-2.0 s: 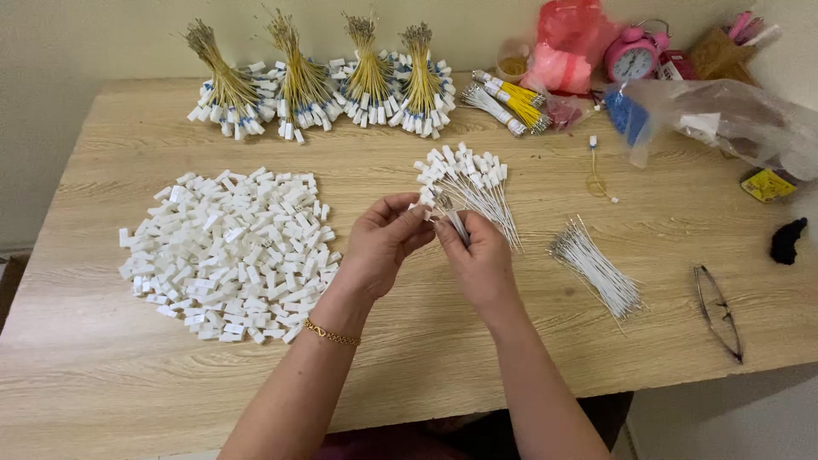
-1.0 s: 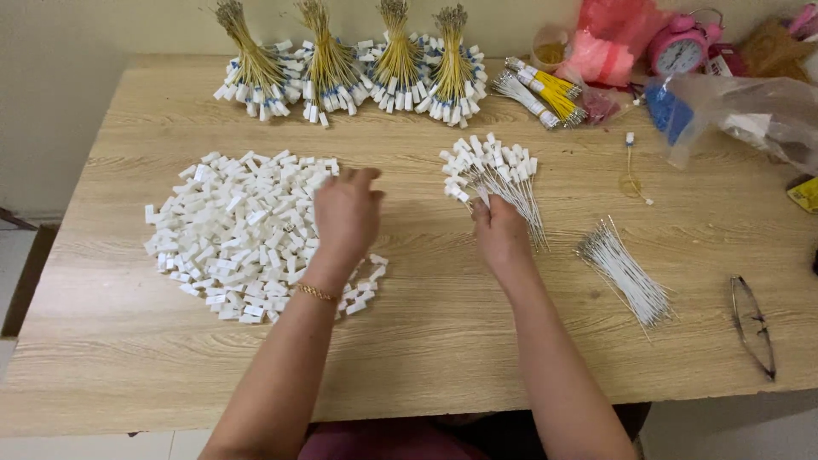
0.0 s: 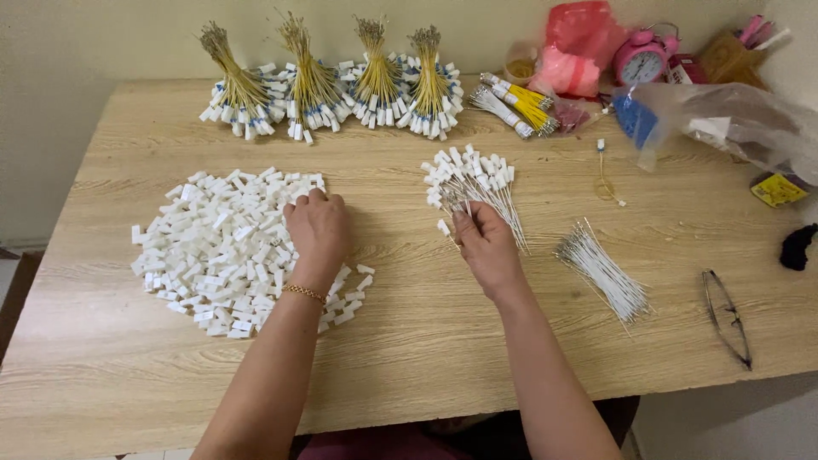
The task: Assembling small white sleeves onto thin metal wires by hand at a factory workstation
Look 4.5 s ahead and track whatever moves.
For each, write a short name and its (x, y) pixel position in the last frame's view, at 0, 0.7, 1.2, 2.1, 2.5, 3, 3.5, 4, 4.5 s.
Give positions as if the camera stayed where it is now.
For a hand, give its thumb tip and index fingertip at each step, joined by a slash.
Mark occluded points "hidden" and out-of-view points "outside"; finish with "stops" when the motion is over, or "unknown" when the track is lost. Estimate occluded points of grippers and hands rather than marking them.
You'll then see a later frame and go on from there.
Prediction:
small bunch of thin white wires: (463, 207) (449, 222) (444, 228) (445, 225) (447, 224) (446, 220) (448, 227) (437, 223) (442, 233)
left hand: (336, 212)/(336, 210) (425, 213)/(428, 220) (419, 226)/(416, 234) (411, 212)/(418, 212) (420, 219)/(421, 219) (420, 217)/(422, 219) (420, 223)/(419, 227) (371, 271)/(372, 261) (366, 270)/(368, 262)
right hand: (457, 213)/(452, 218) (441, 221)/(437, 232) (423, 231)/(430, 233) (431, 228)/(433, 236) (432, 224)/(435, 232) (434, 220)/(433, 233) (423, 229)/(433, 234) (426, 232)/(427, 247) (419, 237)/(424, 240)

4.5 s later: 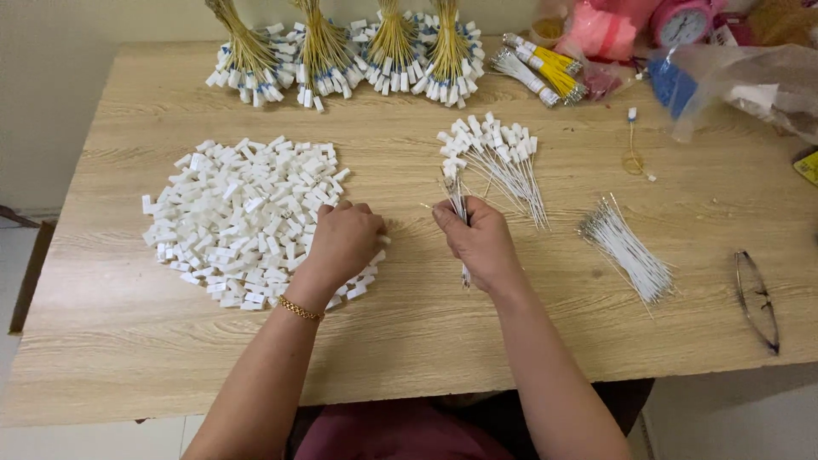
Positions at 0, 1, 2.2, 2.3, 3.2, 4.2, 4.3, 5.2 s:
small bunch of thin white wires: (459, 206) (467, 212) (466, 187) (472, 181) (475, 200) (488, 184) stops
small white sleeve: (385, 239) (434, 204) (443, 192) stops
left hand: (379, 243)/(381, 235) (415, 199)/(428, 192) (394, 261)/(384, 240) (382, 253)/(380, 248) (444, 188)/(445, 180) (449, 185)/(453, 182) (446, 186)/(449, 182) (434, 171)/(439, 162)
right hand: (435, 210)/(440, 213) (446, 214)/(452, 217) (463, 192)/(466, 206) (465, 193)/(472, 208) (455, 201)/(457, 199) (469, 184)/(469, 195) (471, 184)/(469, 194) (464, 187)/(468, 186)

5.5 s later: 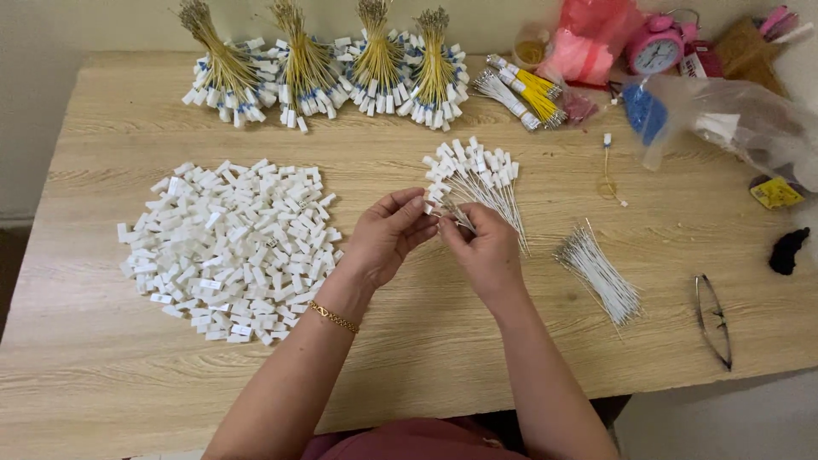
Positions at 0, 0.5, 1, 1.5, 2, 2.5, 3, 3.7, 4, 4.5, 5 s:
small bunch of thin white wires: (460, 220) (462, 219) (456, 219) (454, 216) (456, 217) (523, 201) (485, 209) (477, 219) (476, 220) (474, 222) (465, 223)
left hand: (419, 202)/(422, 194) (423, 200)/(424, 195) (426, 204)/(423, 199) (429, 204)/(425, 200) (433, 205)/(428, 200) (427, 207)/(420, 194) (328, 195)/(329, 196) (418, 204)/(426, 195) (434, 207)/(438, 201) (425, 206)/(429, 201) (428, 211)/(431, 209)
right hand: (439, 221)/(446, 216) (450, 219)/(455, 217) (448, 221)/(452, 216) (445, 219)/(450, 220) (447, 217)/(450, 218) (511, 199)/(498, 192) (467, 209)/(466, 215) (454, 222)/(458, 222) (455, 221)/(458, 227) (456, 222)/(460, 241) (441, 216)/(447, 230)

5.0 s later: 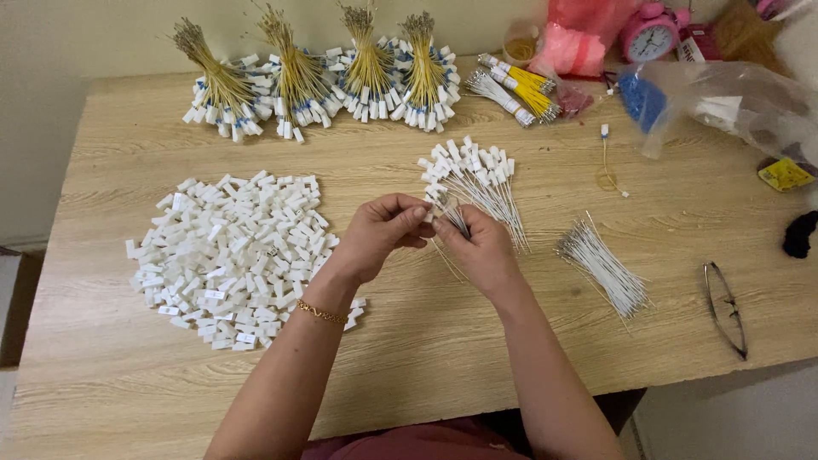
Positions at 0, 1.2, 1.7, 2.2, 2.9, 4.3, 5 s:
small bunch of thin white wires: (458, 221) (475, 207) (482, 194) (432, 223) (446, 236) (445, 220) (448, 221)
small white sleeve: (429, 215) hidden (407, 232) (407, 232) (407, 232) hidden hidden
left hand: (423, 211)/(427, 210) (435, 209)/(435, 207) (333, 236)/(322, 223) (314, 242)/(318, 239) (380, 217)/(382, 202) (415, 215)/(419, 205) (422, 216)/(425, 215)
right hand: (434, 215)/(441, 229) (461, 212)/(457, 223) (477, 195)/(474, 210) (426, 227)/(422, 235) (441, 224)/(434, 213) (436, 221)/(435, 236) (438, 217)/(435, 236)

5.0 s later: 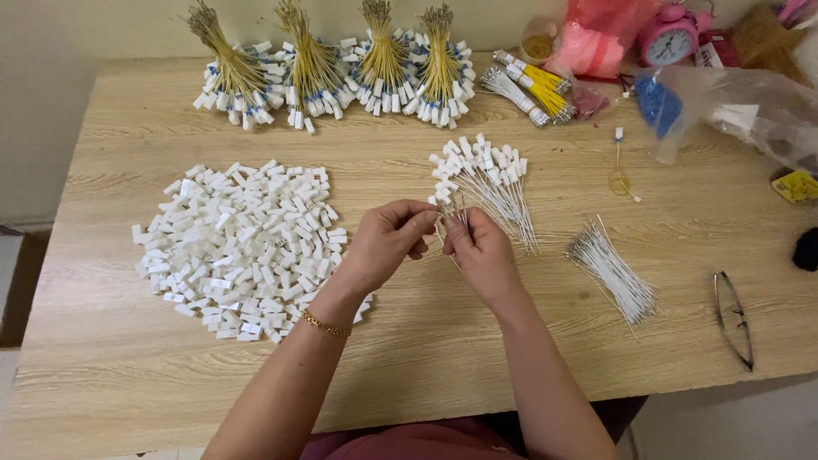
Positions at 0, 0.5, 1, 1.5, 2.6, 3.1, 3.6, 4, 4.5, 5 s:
small bunch of thin white wires: (460, 220) (466, 221) (471, 222) (467, 222) (458, 222) (466, 224) (464, 225) (461, 224) (456, 221) (503, 211)
left hand: (434, 214)/(436, 213) (433, 214)/(435, 214) (419, 216)/(428, 202) (418, 214)/(425, 203) (421, 216)/(423, 202) (414, 213)/(418, 197) (423, 216)/(427, 201) (428, 220)/(432, 204) stops
right hand: (450, 216)/(446, 234) (443, 215)/(445, 223) (446, 219)/(447, 218) (446, 216)/(449, 235) (443, 221)/(445, 233) (452, 229)/(456, 237) (451, 229)/(458, 234) (448, 227)/(455, 233) (446, 223)/(450, 230) (488, 206)/(483, 214)

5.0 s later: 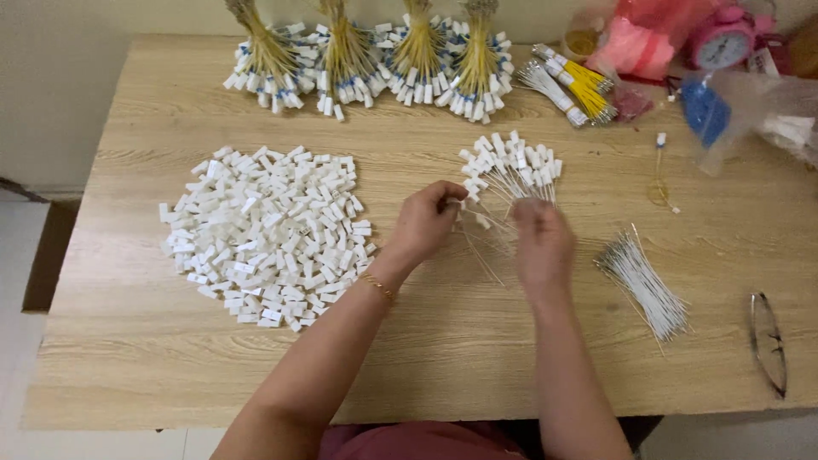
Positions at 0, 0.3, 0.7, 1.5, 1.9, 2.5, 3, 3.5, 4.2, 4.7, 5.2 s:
small bunch of thin white wires: (537, 211) (570, 205) (501, 215) (492, 224) (499, 218) (498, 224) (496, 226) (486, 224) (492, 221) (478, 222) (478, 206)
left hand: (456, 209)/(465, 195) (427, 194)/(441, 185) (359, 200)/(361, 201) (463, 215)/(465, 203) (461, 213)/(464, 203) (454, 214)/(460, 195) (460, 218)/(461, 199) (451, 211)/(455, 198) (464, 213)/(464, 200) (427, 186)/(432, 171) (375, 232)/(374, 222)
right hand: (521, 205)/(515, 213) (559, 199)/(557, 189) (486, 209)/(481, 225) (470, 222)/(473, 221) (481, 214)/(481, 219) (478, 219)/(478, 229) (477, 221)/(484, 224) (467, 221)/(476, 223) (472, 224)/(474, 227) (473, 231)/(469, 227) (465, 211)/(466, 216)

